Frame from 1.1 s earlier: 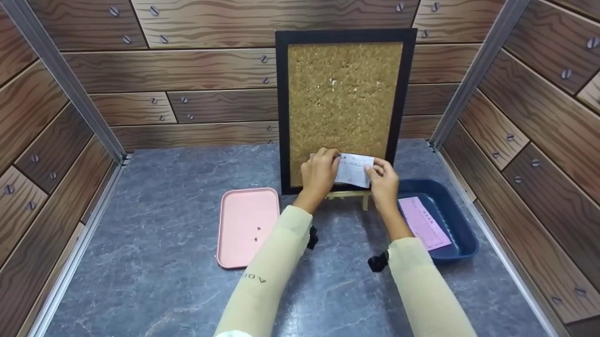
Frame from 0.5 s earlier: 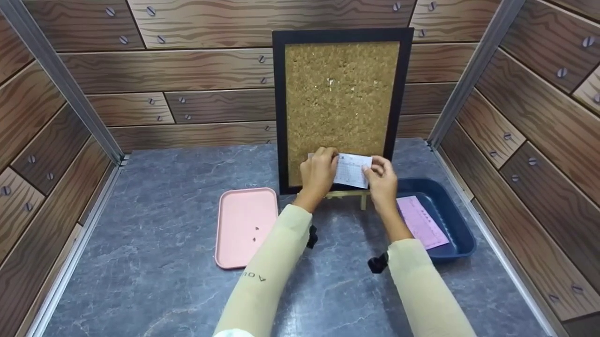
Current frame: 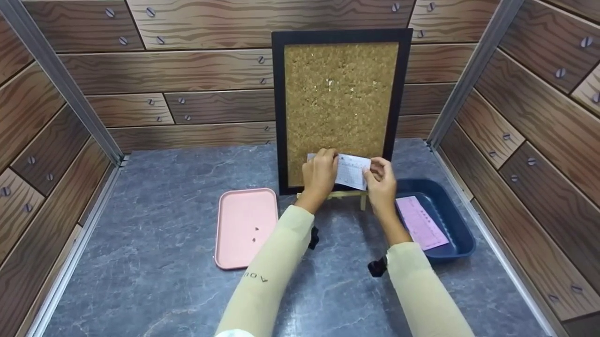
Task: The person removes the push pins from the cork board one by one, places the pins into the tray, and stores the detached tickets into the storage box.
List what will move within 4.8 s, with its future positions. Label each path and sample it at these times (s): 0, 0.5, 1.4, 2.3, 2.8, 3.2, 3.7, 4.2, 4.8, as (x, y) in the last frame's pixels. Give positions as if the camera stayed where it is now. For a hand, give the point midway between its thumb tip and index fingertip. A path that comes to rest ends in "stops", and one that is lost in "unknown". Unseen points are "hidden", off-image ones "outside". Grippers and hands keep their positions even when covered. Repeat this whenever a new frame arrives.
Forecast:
white paper ticket: (340, 170) (340, 171) (340, 170) (346, 168) (358, 170) (382, 175) (406, 187) (426, 200) (434, 215)
small push pin: hidden hidden hidden (316, 166) (282, 184) (266, 200) (253, 218) (249, 228) (252, 232)
left hand: (344, 161) (345, 161) (346, 160) (326, 172) (293, 188) (276, 204) (265, 220) (262, 232) (263, 236)
right hand: (374, 170) (369, 173) (370, 173) (377, 174) (392, 178) (416, 186) (439, 199) (456, 213) (460, 226)

